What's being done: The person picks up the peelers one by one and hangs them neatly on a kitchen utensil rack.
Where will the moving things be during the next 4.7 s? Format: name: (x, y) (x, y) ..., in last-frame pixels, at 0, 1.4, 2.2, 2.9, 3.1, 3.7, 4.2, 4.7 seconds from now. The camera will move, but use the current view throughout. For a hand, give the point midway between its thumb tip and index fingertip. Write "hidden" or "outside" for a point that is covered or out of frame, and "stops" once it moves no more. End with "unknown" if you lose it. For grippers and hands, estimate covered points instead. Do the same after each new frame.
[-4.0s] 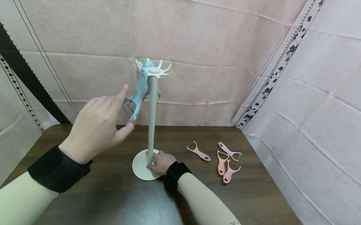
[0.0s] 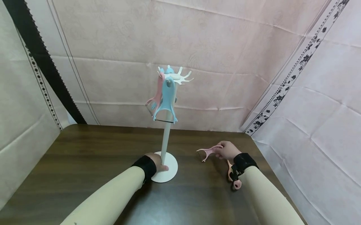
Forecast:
pink peeler: (210, 151) (188, 87) (186, 86) (187, 86) (186, 87) (180, 90) stops
right hand: (214, 150) (194, 75) (183, 69) (180, 73) (178, 74) (190, 92) (217, 131) (236, 156)

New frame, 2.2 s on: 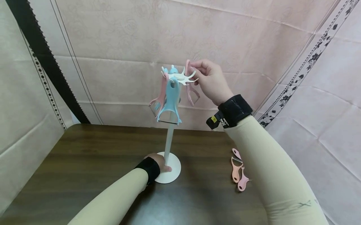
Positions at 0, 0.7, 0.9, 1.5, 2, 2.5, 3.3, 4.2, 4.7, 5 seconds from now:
right hand: (187, 69) (184, 73) (182, 73) (194, 92) (221, 131) (240, 157) (241, 160) (241, 163) (240, 159) (240, 159)

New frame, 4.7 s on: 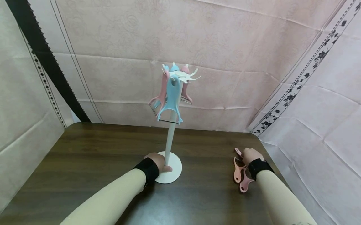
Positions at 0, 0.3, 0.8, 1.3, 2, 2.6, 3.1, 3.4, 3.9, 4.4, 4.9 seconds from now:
pink peeler: (240, 153) (240, 153) (240, 153) (234, 129) (213, 108) (206, 91) (202, 82) (200, 85) (196, 88) (193, 92) (192, 94)
right hand: (242, 160) (243, 160) (243, 157) (235, 132) (213, 111) (205, 94) (201, 86) (200, 89) (196, 95) (193, 101) (203, 107)

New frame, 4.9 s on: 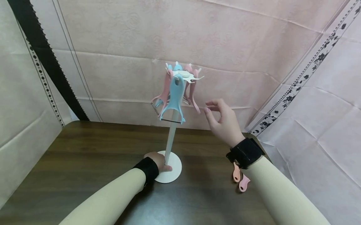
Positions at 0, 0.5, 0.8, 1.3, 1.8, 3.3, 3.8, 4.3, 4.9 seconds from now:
pink peeler: (245, 181) (245, 181) (245, 181) (244, 179) (242, 181) (238, 182) (231, 173) (228, 141) (216, 109)
right hand: (205, 107) (223, 152) (239, 172) (246, 179) (247, 183) (239, 183) (236, 175) (230, 142) (216, 111)

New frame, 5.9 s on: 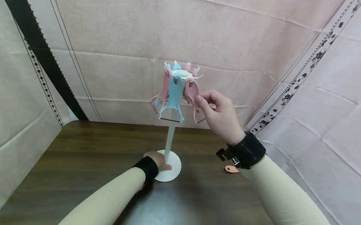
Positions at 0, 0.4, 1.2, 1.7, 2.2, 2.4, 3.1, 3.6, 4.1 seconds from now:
pink peeler: (194, 98) (188, 100) (184, 99) stops
right hand: (195, 100) (188, 107) (195, 104) (209, 116) (211, 144) (217, 154) (240, 166) (240, 168) (240, 169)

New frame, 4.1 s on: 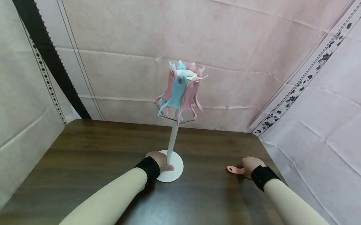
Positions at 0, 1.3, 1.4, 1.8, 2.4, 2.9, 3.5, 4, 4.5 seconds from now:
orange peeler: (237, 171) (236, 163) (235, 163) (234, 160) (232, 137) (229, 120) (226, 91) (215, 87) (212, 88)
right hand: (243, 171) (239, 169) (239, 167) (233, 163) (227, 141) (221, 122) (217, 93) (209, 90) (205, 87)

